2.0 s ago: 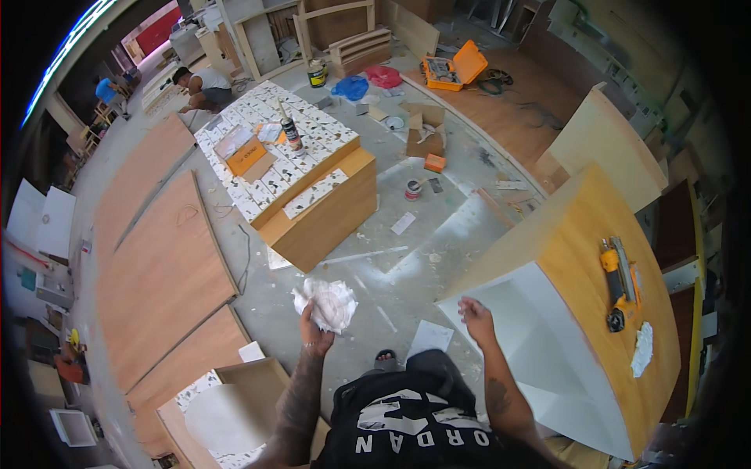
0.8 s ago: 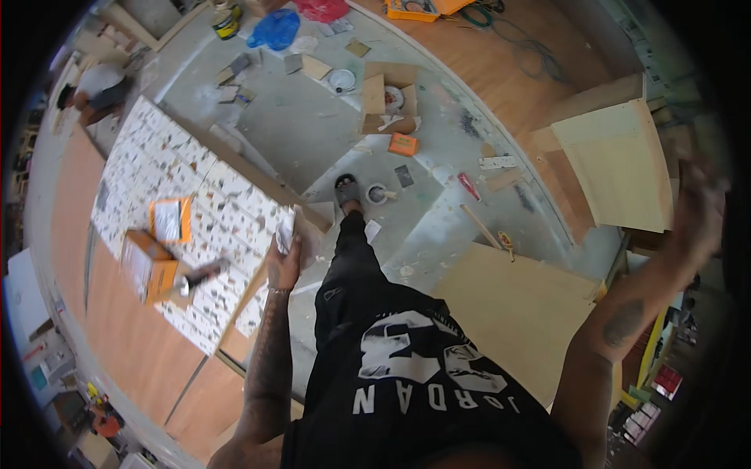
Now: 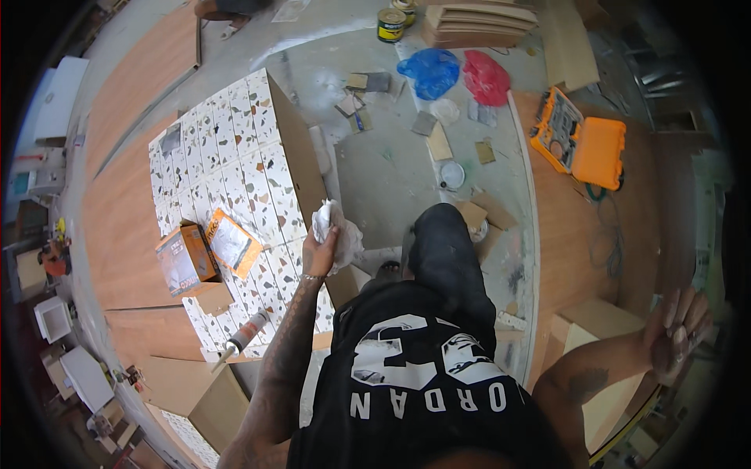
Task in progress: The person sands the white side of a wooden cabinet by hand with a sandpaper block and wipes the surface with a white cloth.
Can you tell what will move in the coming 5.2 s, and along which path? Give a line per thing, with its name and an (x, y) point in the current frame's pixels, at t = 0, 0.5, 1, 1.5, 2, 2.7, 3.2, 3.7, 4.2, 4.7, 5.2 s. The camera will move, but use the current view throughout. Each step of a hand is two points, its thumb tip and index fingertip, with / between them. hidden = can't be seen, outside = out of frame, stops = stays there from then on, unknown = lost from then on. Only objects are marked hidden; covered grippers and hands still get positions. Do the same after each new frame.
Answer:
crumpled white cloth: (336, 231) (337, 194) (377, 161) (371, 119) (361, 119) (334, 120) (342, 108) (363, 69) (369, 70) (375, 72) (363, 78)
large dark gray sandpaper sheet: (375, 82) (375, 82) (373, 85) (373, 45) (333, 16) (287, 60) (306, 47) (328, 9) (342, 10) (347, 10) (352, 6)
left hand: (337, 228)/(328, 220) (336, 188)/(330, 200) (354, 153)/(361, 172) (362, 118)/(356, 121) (346, 71)/(329, 68) (320, 98)/(305, 95) (322, 80)/(299, 85) (340, 51)/(320, 58) unknown
right hand: (680, 331)/(686, 337) (432, 116)/(430, 114) (383, 94)/(392, 98) (391, 65)/(395, 71) (373, 40)/(356, 29) (314, 53)/(301, 41) (297, 38)/(284, 37) (315, 12)/(307, 15) (326, 13)/(320, 17) (327, 17)/(324, 20) (337, 11)/(332, 12)

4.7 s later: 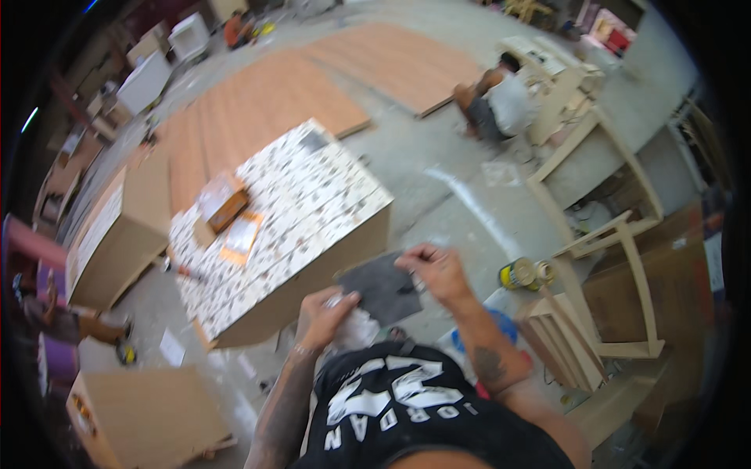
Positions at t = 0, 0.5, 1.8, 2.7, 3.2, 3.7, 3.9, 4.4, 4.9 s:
crumpled white cloth: (354, 328) (351, 320) (367, 307) (379, 304) (389, 301) (351, 296) (335, 298) (291, 287) (295, 259)
large dark gray sandpaper sheet: (381, 288) (380, 290) (397, 284) (396, 277) (400, 264) (367, 264) (338, 268) (294, 262) (299, 205)
left hand: (355, 298)/(347, 312) (348, 295)/(345, 299) (360, 285)/(359, 287) (379, 285)/(376, 277) (385, 292)/(386, 277) (353, 287)/(349, 275) (336, 286)/(334, 273) (287, 277)/(284, 273) (306, 230)/(290, 222)
right hand: (400, 261)/(400, 258) (397, 272)/(399, 266) (410, 261)/(411, 256) (411, 257)/(413, 253) (419, 249)/(426, 245) (383, 246)/(390, 241) (352, 250)/(356, 246) (298, 244)/(301, 240) (299, 197)/(307, 193)

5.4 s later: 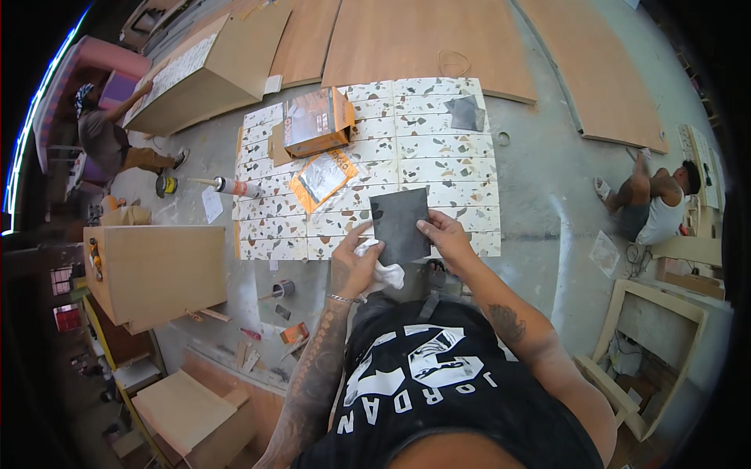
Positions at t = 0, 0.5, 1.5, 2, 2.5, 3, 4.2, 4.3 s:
crumpled white cloth: (384, 271) (375, 282) (350, 317) (361, 296) (363, 305) (347, 307) (301, 337) (306, 336)
large dark gray sandpaper sheet: (400, 225) (387, 235) (354, 270) (388, 249) (380, 270) (362, 274) (313, 299) (320, 300)
small gray sandpaper piece with olive backing: (464, 113) (464, 113) (420, 172) (416, 227) (410, 250) (373, 252) (345, 270) (336, 275)
left hand: (379, 245)/(374, 225) (367, 248)/(361, 250) (333, 296)/(328, 290) (354, 277)/(355, 269) (355, 284)/(352, 273) (342, 289)/(337, 281) (287, 317)/(282, 315) (292, 315)/(288, 312)
right hand: (421, 221)/(427, 205) (416, 209)/(411, 207) (442, 173)/(441, 165) (435, 223)/(434, 215) (422, 253)/(421, 235) (392, 249)/(393, 233) (369, 260)/(370, 250) (365, 268)/(370, 258)

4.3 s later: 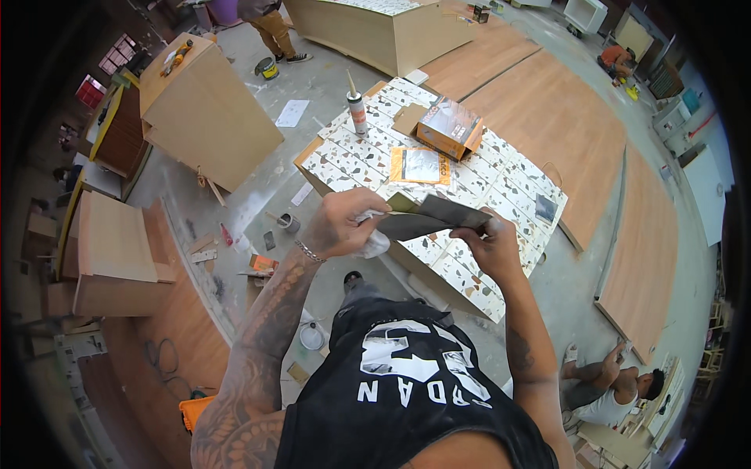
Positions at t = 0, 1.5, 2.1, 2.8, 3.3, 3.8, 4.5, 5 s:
crumpled white cloth: (373, 240) (385, 261) (374, 260) (266, 222) (217, 242) (199, 205) (206, 116) (235, 79)
large dark gray sandpaper sheet: (408, 224) (410, 239) (403, 229) (276, 195) (222, 196) (201, 181) (216, 100) (248, 65)
small gray sandpaper piece with olive backing: (453, 212) (550, 206) (476, 228) (532, 204) stops
left hand: (377, 215)/(383, 209) (387, 230)/(380, 229) (372, 221)/(369, 224) (268, 194)/(269, 196) (206, 224)/(207, 224) (196, 188)/(196, 191) (211, 102)/(211, 108) (241, 66)/(242, 71)
right hand: (455, 231)/(464, 228) (473, 235)/(462, 236) (493, 226)/(482, 226) (293, 216)/(269, 178) (215, 203)/(222, 195) (193, 181)/(197, 182) (214, 95)/(215, 100) (246, 58)/(248, 63)

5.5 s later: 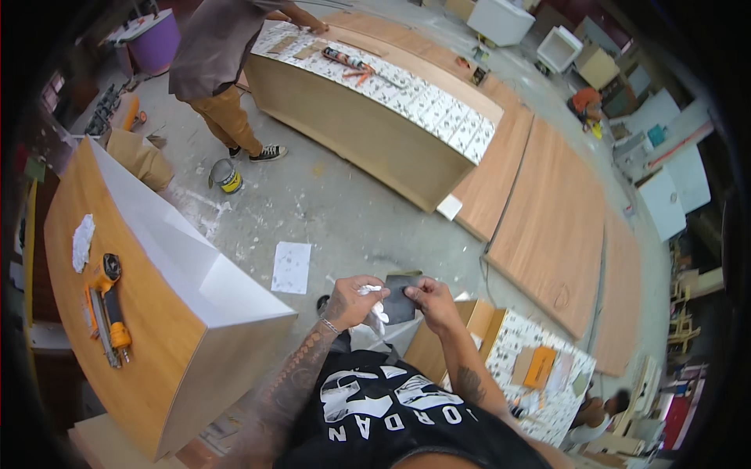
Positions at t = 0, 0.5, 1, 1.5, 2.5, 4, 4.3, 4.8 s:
crumpled white cloth: (375, 311) (354, 213) (308, 156) (262, 137) (158, 154) (115, 115) (109, 114) (97, 114)
large dark gray sandpaper sheet: (400, 298) (380, 205) (319, 138) (272, 127) (155, 149) (145, 92) (143, 95) (142, 100)
left hand: (384, 292)/(379, 288) (367, 197)/(360, 196) (309, 140)/(303, 144) (258, 127)/(253, 131) (150, 155)/(148, 161) (105, 115)/(108, 118) (97, 118)/(101, 119) (84, 122)/(87, 121)
right hand: (405, 290)/(408, 291) (391, 194)/(396, 193) (323, 115)/(327, 120) (275, 128)/(280, 129) (165, 140)/(169, 136) (147, 87)/(150, 88) unknown

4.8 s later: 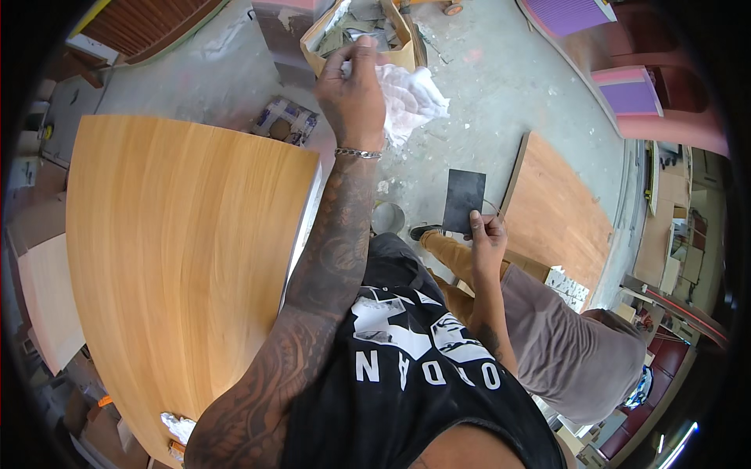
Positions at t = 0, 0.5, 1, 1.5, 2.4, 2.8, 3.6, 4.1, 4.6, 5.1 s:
crumpled white cloth: (410, 101) (430, 71) (415, 60) (348, 99) (186, 161) (289, 188) (163, 172) (96, 163) (111, 144) (62, 171)
large dark gray sandpaper sheet: (464, 202) (479, 180) (501, 115) (485, 86) (437, 63) (435, 59) (451, 101) (447, 121) (440, 127) (452, 126)
left hand: (367, 39)/(376, 43) (387, 17)/(390, 24) (372, 32)/(378, 31) (334, 105)/(328, 99) (257, 151)/(239, 162) (338, 195)/(321, 193) (166, 186)/(145, 168) (88, 158)/(79, 159) (106, 148)/(98, 145) (88, 166)/(81, 163)
right hand: (475, 212)/(474, 226) (490, 191)/(489, 204) (514, 121)/(510, 128) (493, 81)/(493, 89) (445, 54)/(445, 61) (441, 51)/(444, 57) (454, 94)/(458, 97) (453, 115)/(456, 118) (445, 123)/(448, 127) (458, 121)/(462, 125)

